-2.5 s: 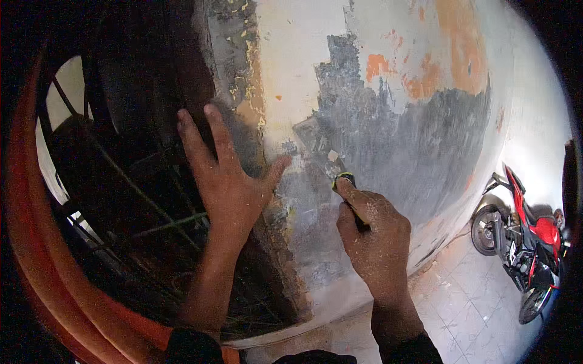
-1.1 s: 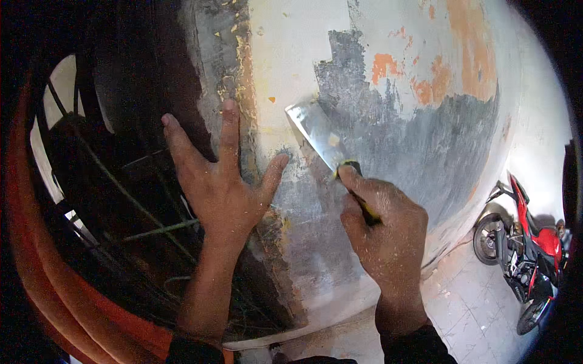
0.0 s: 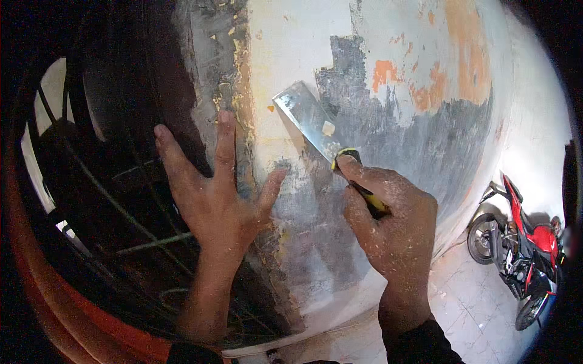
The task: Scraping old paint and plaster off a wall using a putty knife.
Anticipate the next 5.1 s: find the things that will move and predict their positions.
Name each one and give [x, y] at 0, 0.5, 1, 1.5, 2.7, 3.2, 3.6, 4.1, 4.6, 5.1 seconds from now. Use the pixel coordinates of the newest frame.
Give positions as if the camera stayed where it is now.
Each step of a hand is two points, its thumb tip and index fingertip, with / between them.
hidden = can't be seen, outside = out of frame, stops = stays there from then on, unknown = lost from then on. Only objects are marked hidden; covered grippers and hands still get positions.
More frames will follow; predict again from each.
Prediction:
putty knife with black and yellow handle: [333, 147] [340, 166] [354, 201] [346, 183] [329, 184] [326, 204] [326, 207] [331, 236] [333, 226] [330, 205]
left hand: [268, 173]/[227, 111] [264, 175]/[224, 115] [270, 171]/[231, 112] [272, 171]/[229, 113] [257, 170]/[219, 115] [240, 165]/[218, 116] unknown
right hand: [354, 196]/[348, 168] [357, 212]/[351, 183] [369, 239]/[364, 212] [363, 224]/[358, 197] [345, 235]/[341, 211] [331, 257]/[329, 223] [330, 260]/[329, 223] [337, 277]/[334, 251] [335, 273]/[336, 238] [336, 248]/[332, 221]

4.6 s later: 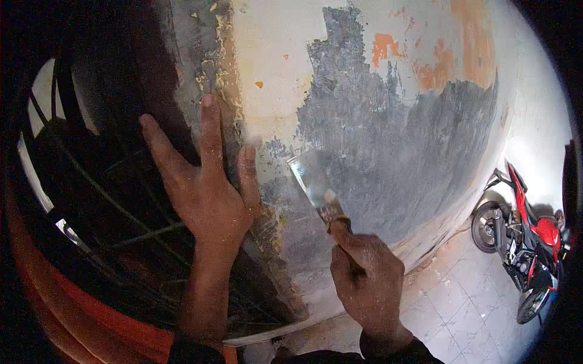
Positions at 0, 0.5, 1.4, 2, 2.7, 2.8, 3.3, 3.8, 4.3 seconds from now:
putty knife with black and yellow handle: [332, 211] [329, 189] [319, 204] [328, 231] [322, 222] [316, 205] [322, 227] [320, 232] [316, 215]
left hand: [243, 148]/[215, 97] [233, 146]/[206, 98] [229, 149]/[199, 99] [240, 148]/[212, 98] [244, 148]/[214, 96] [243, 147]/[212, 96] [238, 146]/[209, 97] [231, 150]/[204, 98] [240, 147]/[211, 99]
right hand: [335, 262]/[335, 224] [336, 235]/[330, 206] [317, 262]/[317, 223] [335, 272]/[329, 247] [330, 264]/[323, 240] [325, 253]/[319, 227] [329, 266]/[322, 243] [322, 280]/[319, 244] [322, 257]/[317, 228]

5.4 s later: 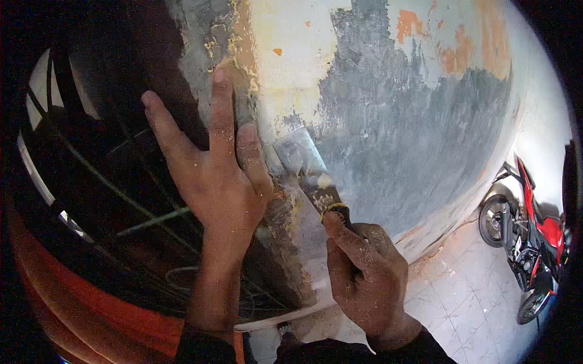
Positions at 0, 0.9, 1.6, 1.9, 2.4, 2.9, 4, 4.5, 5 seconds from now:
putty knife with black and yellow handle: [329, 198] [333, 214] [331, 193] [332, 182] [340, 210] [335, 212] [334, 223] [330, 209] [324, 200]
right hand: [333, 247]/[328, 216] [340, 260]/[332, 234] [343, 239]/[328, 214] [340, 236]/[330, 207] [340, 256]/[334, 225] [341, 249]/[334, 227] [340, 258]/[334, 235] [338, 254]/[332, 230] [334, 250]/[325, 222]

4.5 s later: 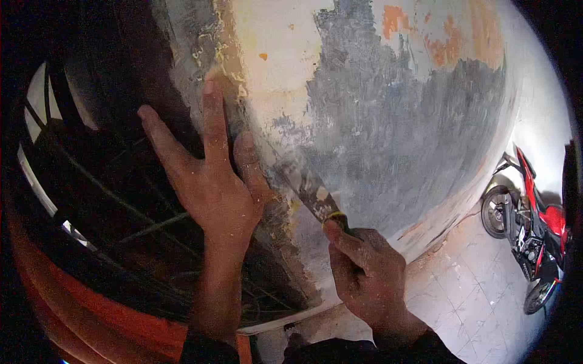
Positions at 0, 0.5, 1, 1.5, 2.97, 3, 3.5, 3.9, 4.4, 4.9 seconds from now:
putty knife with black and yellow handle: [328, 207] [321, 198] [336, 218] [344, 211] [339, 209] [342, 209] [337, 170] [333, 170] [329, 170] [333, 200]
left hand: [238, 133]/[215, 84] [231, 138]/[212, 89] [232, 137]/[213, 88] [238, 137]/[222, 87] [233, 137]/[213, 88] [233, 136]/[214, 88] [236, 135]/[216, 88] [232, 137]/[209, 90] stops
right hand: [338, 252]/[330, 228] [333, 247]/[322, 220] [344, 256]/[337, 234] [354, 248]/[347, 225] [349, 236]/[346, 216] [350, 240]/[347, 220] [345, 222]/[338, 188] [343, 222]/[337, 196] [341, 220]/[334, 192] [343, 244]/[337, 221]

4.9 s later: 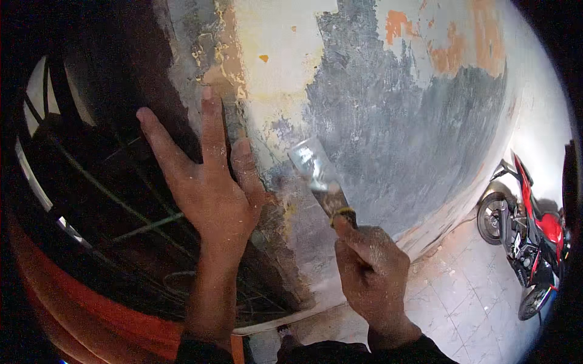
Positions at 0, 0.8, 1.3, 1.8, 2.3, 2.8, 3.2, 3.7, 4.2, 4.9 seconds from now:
putty knife with black and yellow handle: [336, 203] [340, 205] [340, 210] [334, 170] [335, 170] [336, 195] [338, 199] [335, 211] [336, 184] [342, 199]
right hand: [344, 247]/[339, 224] [345, 247]/[341, 223] [346, 248]/[342, 223] [341, 221]/[335, 191] [344, 221]/[339, 196] [342, 243]/[337, 219] [341, 243]/[339, 221] [343, 251]/[338, 228] [339, 236]/[336, 210] [346, 238]/[343, 215]

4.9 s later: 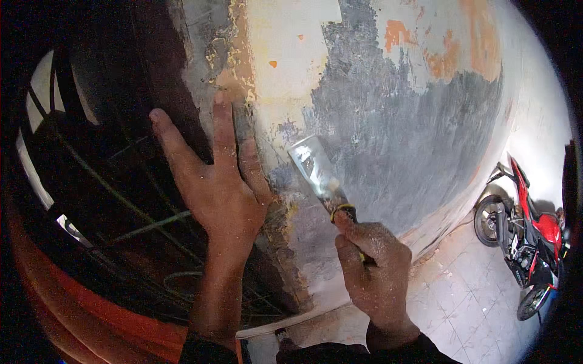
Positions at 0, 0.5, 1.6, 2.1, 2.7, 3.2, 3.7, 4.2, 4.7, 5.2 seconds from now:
putty knife with black and yellow handle: [336, 200] [341, 166] [335, 190] [326, 168] [300, 197] [295, 207] [300, 208] [296, 195] [288, 186] [303, 220]
right hand: [340, 237]/[338, 215] [346, 223]/[343, 187] [340, 234]/[335, 210] [335, 211]/[330, 194] [343, 196]/[321, 191] [313, 136]/[289, 83] [328, 112]/[292, 85] [331, 111]/[298, 85] [338, 105]/[294, 86] [343, 102]/[301, 82]

